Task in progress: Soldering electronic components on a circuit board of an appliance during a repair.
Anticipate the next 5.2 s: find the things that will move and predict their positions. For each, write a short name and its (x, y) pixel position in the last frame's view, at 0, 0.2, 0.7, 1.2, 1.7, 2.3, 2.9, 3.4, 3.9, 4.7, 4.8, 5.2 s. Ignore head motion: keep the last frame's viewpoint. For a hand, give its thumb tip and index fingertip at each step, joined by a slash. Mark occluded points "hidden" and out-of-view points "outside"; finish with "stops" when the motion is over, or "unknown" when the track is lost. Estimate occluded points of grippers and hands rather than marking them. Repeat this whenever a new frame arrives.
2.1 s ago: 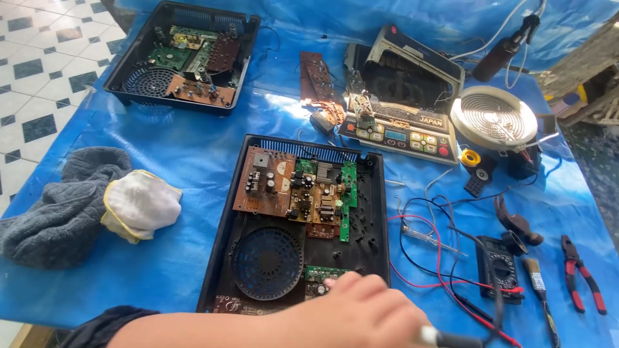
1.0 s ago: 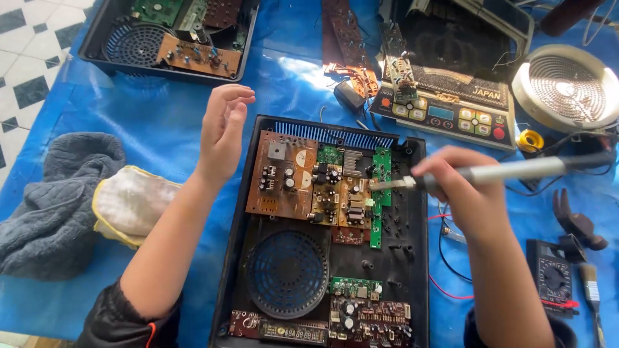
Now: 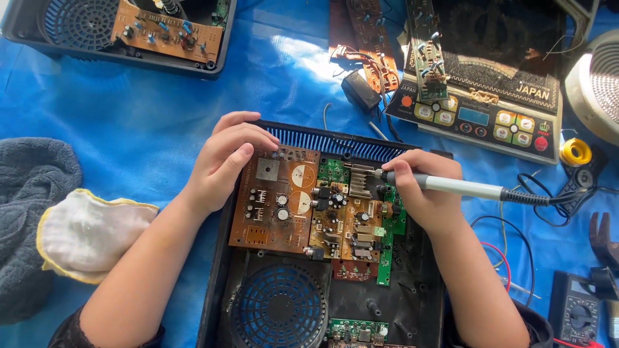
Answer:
white and grey soldering iron: (443, 184) (442, 184) (436, 196) (436, 200) (445, 190) (443, 188) (440, 188) (437, 188) (436, 189) (438, 191) stops
right hand: (399, 157)/(385, 168) (398, 158)/(384, 168) (390, 165)/(379, 175) (391, 167)/(378, 176) (403, 161)/(387, 174) (402, 163)/(386, 177) stops

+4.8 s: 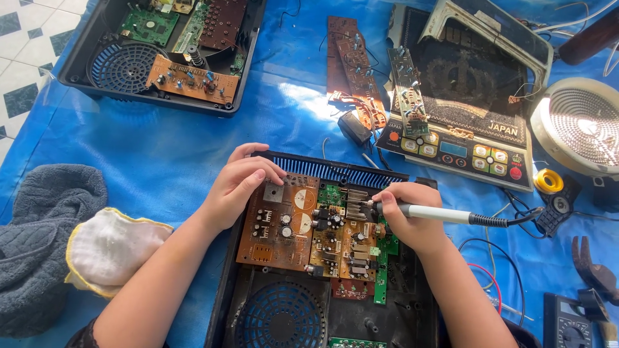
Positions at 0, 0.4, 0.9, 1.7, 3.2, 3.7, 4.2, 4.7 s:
right hand: (385, 189)/(375, 202) (387, 187)/(375, 199) (380, 189)/(371, 200) (379, 189)/(371, 201) (377, 187)/(379, 208) (378, 189)/(380, 210) (377, 189)/(379, 210) (386, 186)/(387, 207)

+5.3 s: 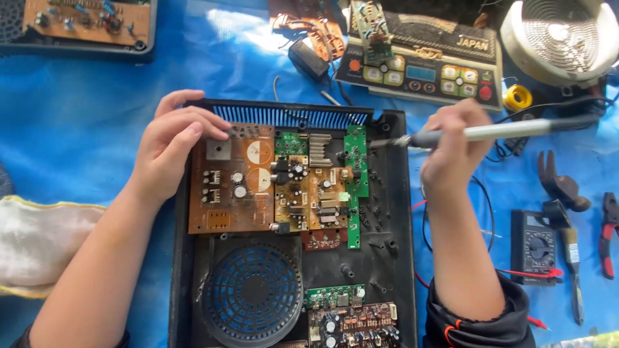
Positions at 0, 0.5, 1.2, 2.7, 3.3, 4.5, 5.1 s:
white and grey soldering iron: (479, 133) (464, 141) (454, 152) (390, 163) (392, 170) (388, 173) (394, 176)
right hand: (447, 114)/(440, 130) (435, 118)/(427, 136) (431, 130)/(429, 147) (344, 144)/(349, 157) (347, 149)/(352, 158) (346, 151)/(352, 157) (351, 154)/(357, 162)

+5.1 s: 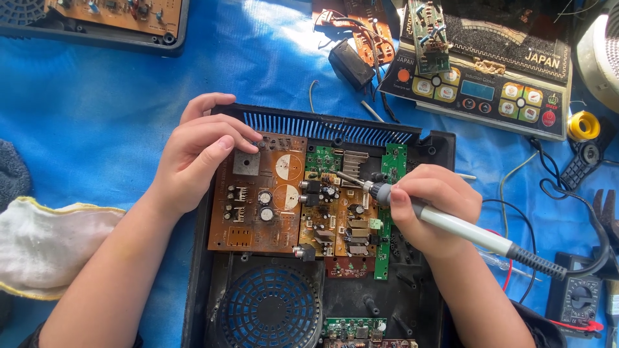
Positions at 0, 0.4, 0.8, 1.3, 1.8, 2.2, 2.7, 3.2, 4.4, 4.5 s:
white and grey soldering iron: (442, 220) (443, 218) (442, 221) (455, 221) (464, 223) (471, 224) (468, 225) (466, 224) stops
left hand: (229, 137)/(254, 153) (229, 137)/(254, 154) (310, 201)/(307, 177) (317, 205)/(320, 189) (318, 203)/(320, 188) (353, 274)/(352, 244) (356, 264)/(344, 274) (351, 267)/(342, 273) (361, 279)/(350, 279) (377, 293)/(374, 282)
right hand: (394, 188)/(398, 195) (393, 188)/(396, 196) (393, 192)/(398, 203) (411, 189)/(409, 199) (419, 187)/(415, 197) (432, 186)/(424, 195) (426, 186)/(421, 196) (424, 185)/(420, 197) stops

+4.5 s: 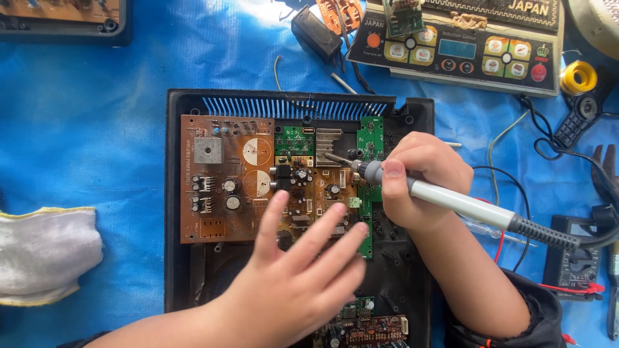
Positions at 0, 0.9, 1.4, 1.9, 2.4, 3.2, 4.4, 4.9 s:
white and grey soldering iron: (437, 195) (535, 143) (508, 140) (504, 141) (505, 147) (506, 149) (513, 151) (502, 153)
left hand: (354, 274)/(350, 263) (228, 191)/(233, 132) (121, 109)/(150, 76) (152, 114)/(182, 100) (158, 115)/(188, 106) (158, 116)/(189, 107) stops
right hand: (391, 157)/(391, 171) (503, 110)/(487, 137) (480, 107)/(463, 127) (478, 109)/(463, 132) (479, 117)/(460, 134) (478, 118)/(460, 135) (493, 116)/(465, 149) (480, 118)/(455, 151)

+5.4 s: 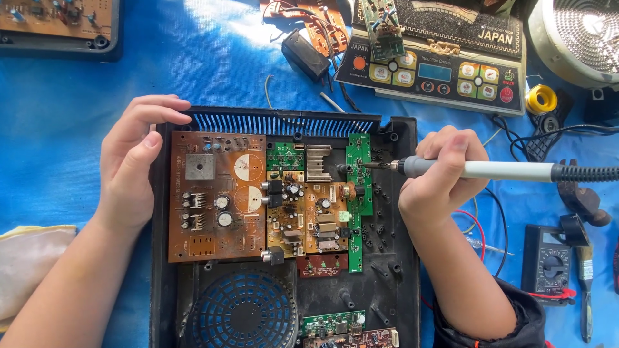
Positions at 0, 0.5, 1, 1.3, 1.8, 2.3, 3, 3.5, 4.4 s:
white and grey soldering iron: (479, 169) (482, 170) (486, 169) (487, 162) (511, 205) (481, 210) (466, 220) (466, 223) (466, 230)
left hand: (155, 132)/(187, 125) (156, 133)/(188, 126) (158, 133)/(187, 125) (157, 135)/(187, 124) (132, 125)/(166, 114) (150, 155)/(193, 182) (155, 150)/(194, 175) stops
right hand: (460, 136)/(438, 167) (467, 136)/(440, 165) (471, 136)/(442, 164) (469, 133)/(443, 164) (484, 186)/(453, 181) (437, 181)/(433, 185) (418, 190)/(424, 196) (418, 191)/(425, 200) (419, 191)/(426, 205)

